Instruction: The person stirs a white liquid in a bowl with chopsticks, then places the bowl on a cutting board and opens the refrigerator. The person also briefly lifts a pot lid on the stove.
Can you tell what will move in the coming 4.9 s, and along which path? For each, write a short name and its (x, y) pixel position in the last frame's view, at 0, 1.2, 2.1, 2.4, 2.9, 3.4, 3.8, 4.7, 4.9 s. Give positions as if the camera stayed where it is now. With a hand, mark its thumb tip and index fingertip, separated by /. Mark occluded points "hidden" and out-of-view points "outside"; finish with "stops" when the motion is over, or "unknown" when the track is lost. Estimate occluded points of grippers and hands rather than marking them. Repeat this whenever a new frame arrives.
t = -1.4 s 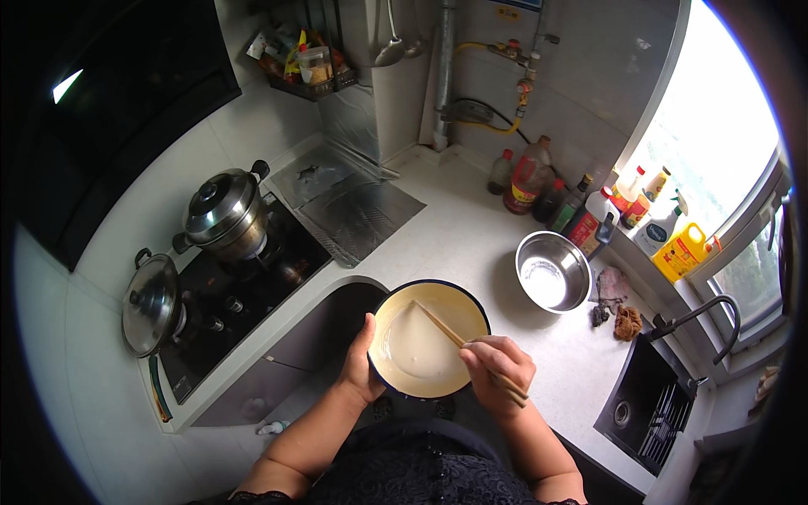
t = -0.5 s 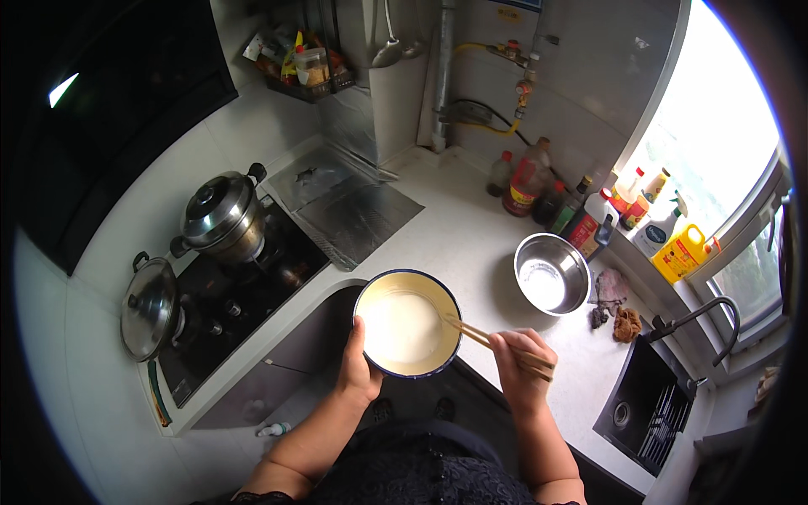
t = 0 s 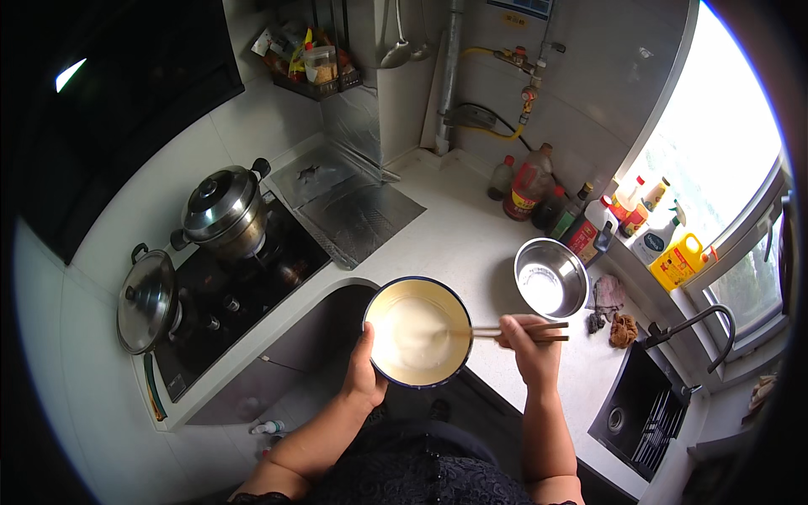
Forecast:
yellow enamel bowl with dark rim: (418, 332) (421, 341) (434, 343) (436, 345) (428, 343) (426, 341) (416, 333) (434, 347) (438, 350)
pair of wooden chopsticks: (502, 332) (491, 343) (486, 351) (485, 345) (514, 329) (477, 347) (494, 338) (493, 344) (486, 339)
left hand: (367, 324)/(395, 317) (369, 326)/(401, 322) (375, 326)/(409, 322) (378, 327)/(411, 324) (374, 322)/(412, 321) (366, 324)/(404, 319) (364, 329)/(393, 318) unknown

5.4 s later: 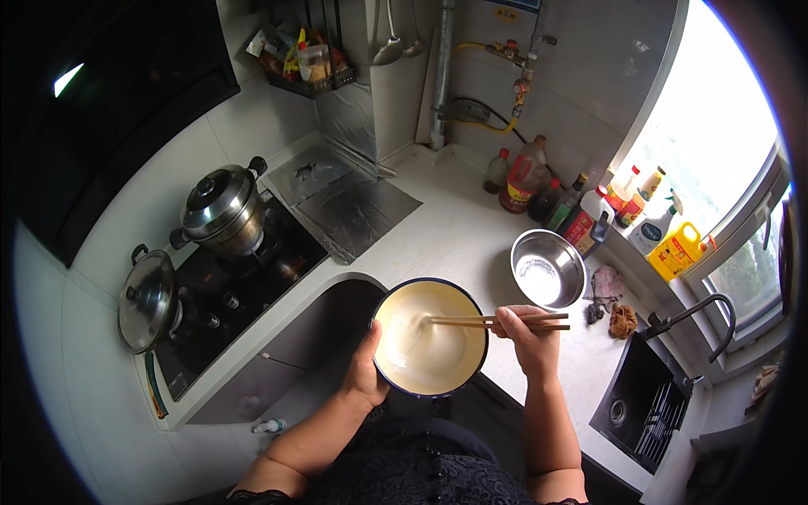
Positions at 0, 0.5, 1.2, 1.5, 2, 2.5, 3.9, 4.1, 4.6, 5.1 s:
pair of wooden chopsticks: (499, 322) (500, 325) (460, 354) (481, 344) (473, 347) (453, 358) (458, 348) (484, 332) (483, 322) (505, 313)
right hand: (496, 314)/(495, 320) (501, 319)/(502, 322) (461, 353)/(465, 348) (474, 340)/(482, 326) (467, 344)/(472, 334) (450, 355)/(453, 347) (453, 345)/(454, 336) (475, 327)/(478, 318) (485, 314)/(481, 312) (501, 303)/(499, 305)

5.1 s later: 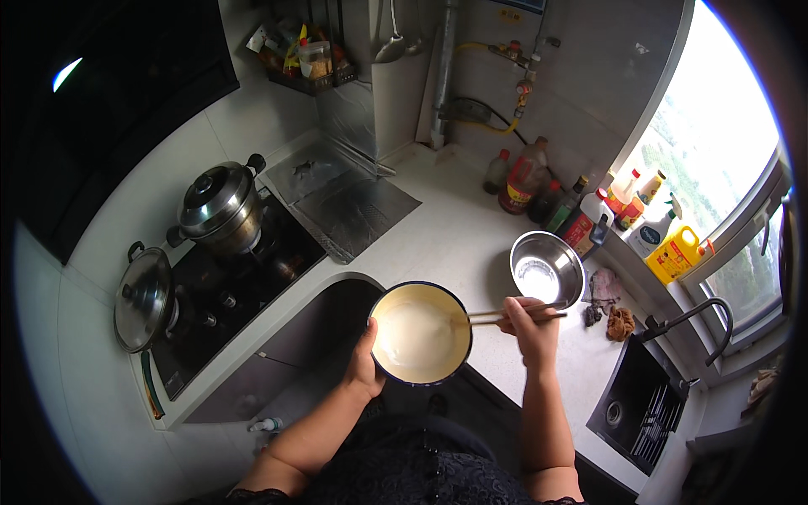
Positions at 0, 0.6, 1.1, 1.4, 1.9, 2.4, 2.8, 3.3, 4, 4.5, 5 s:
pair of wooden chopsticks: (505, 316) (506, 312) (480, 336) (481, 339) (482, 319) (504, 318) (498, 314) (495, 336) (508, 319) (478, 340) (507, 315)
right hand: (501, 305)/(499, 308) (502, 301)/(499, 304) (490, 316)/(489, 320) (494, 315)/(492, 320) (489, 309)/(485, 312) (508, 303)/(505, 307) (497, 306)/(495, 310) (502, 311)/(500, 318) (505, 305)/(502, 309) (489, 319)/(486, 322) (504, 307)/(500, 308)

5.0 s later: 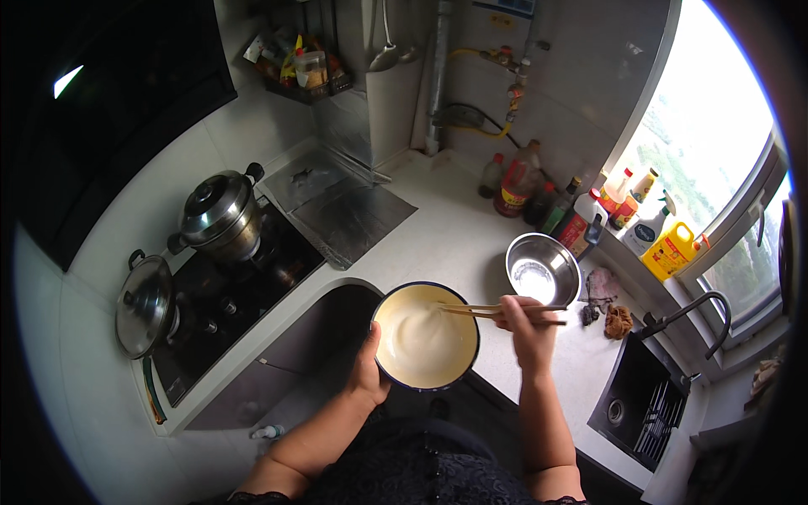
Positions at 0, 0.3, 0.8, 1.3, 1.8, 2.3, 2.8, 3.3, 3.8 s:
yellow enamel bowl with dark rim: (425, 336) (416, 330) (424, 324) (424, 317) (415, 318) (421, 320) (430, 326) (434, 327) (414, 321)
pair of wooden chopsticks: (502, 313) (499, 323) (468, 330) (448, 340) (468, 345) (470, 346) (462, 346) (464, 342) (490, 350)
right hand: (499, 305)/(496, 307) (500, 308)/(498, 312) (467, 328)/(470, 326) (443, 340)/(447, 336) (458, 341)/(460, 339) (464, 343)/(466, 341) (460, 345)/(463, 342) (463, 341)/(465, 339) (483, 342)/(488, 342)

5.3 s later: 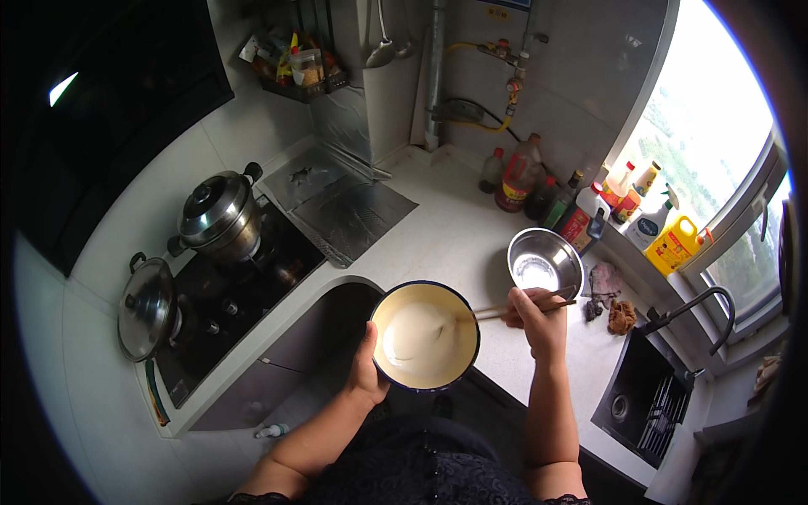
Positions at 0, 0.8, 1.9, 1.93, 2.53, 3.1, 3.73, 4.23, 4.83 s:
pair of wooden chopsticks: (509, 312) (485, 340) (500, 318) (488, 325) (500, 319) (503, 329) (504, 326) (469, 334) (488, 317)
right hand: (505, 295)/(502, 302) (494, 311)/(494, 320) (493, 312)/(492, 317) (487, 314)/(486, 318) (499, 306)/(498, 314) (501, 313)/(499, 323) (507, 308)/(504, 317) (475, 321)/(472, 324) (492, 305)/(489, 310)

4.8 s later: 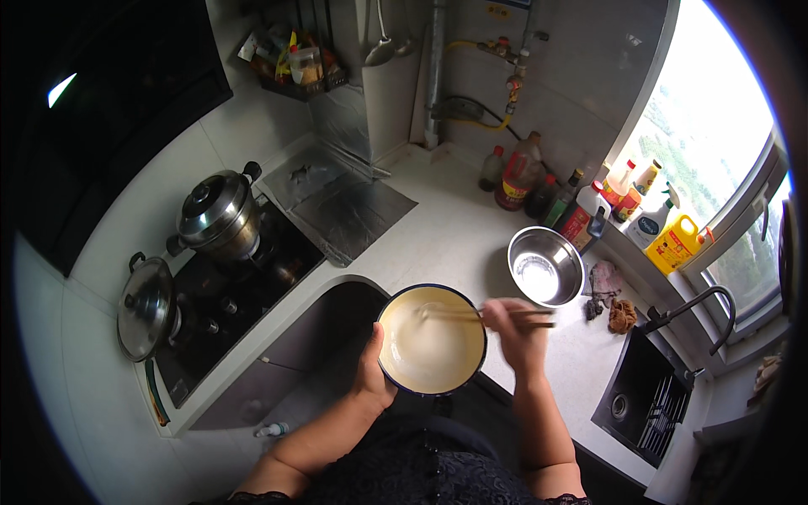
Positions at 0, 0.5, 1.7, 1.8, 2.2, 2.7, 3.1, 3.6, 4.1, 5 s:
yellow enamel bowl with dark rim: (432, 340) (422, 335) (438, 341) (426, 336) (423, 336) (439, 343) (430, 327) (436, 320) (441, 316) (432, 319)
pair of wooden chopsticks: (487, 317) (495, 335) (491, 322) (475, 348) (499, 340) (494, 324) (484, 340) (461, 356) (465, 342) (512, 317)
left hand: (374, 323)/(407, 318) (363, 317)/(401, 312) (379, 316)/(416, 315) (371, 314)/(407, 312) (370, 313)/(407, 310) (381, 317)/(417, 317) (369, 313)/(408, 306) (382, 328)/(411, 314) (386, 331)/(413, 314) (386, 337)/(406, 318)
right hand: (491, 304)/(489, 309) (495, 321)/(494, 325) (495, 309)/(491, 315) (477, 335)/(476, 337) (501, 323)/(499, 330) (490, 316)/(490, 320) (475, 334)/(481, 328) (454, 353)/(458, 348) (456, 341)/(465, 337) (513, 306)/(508, 309)

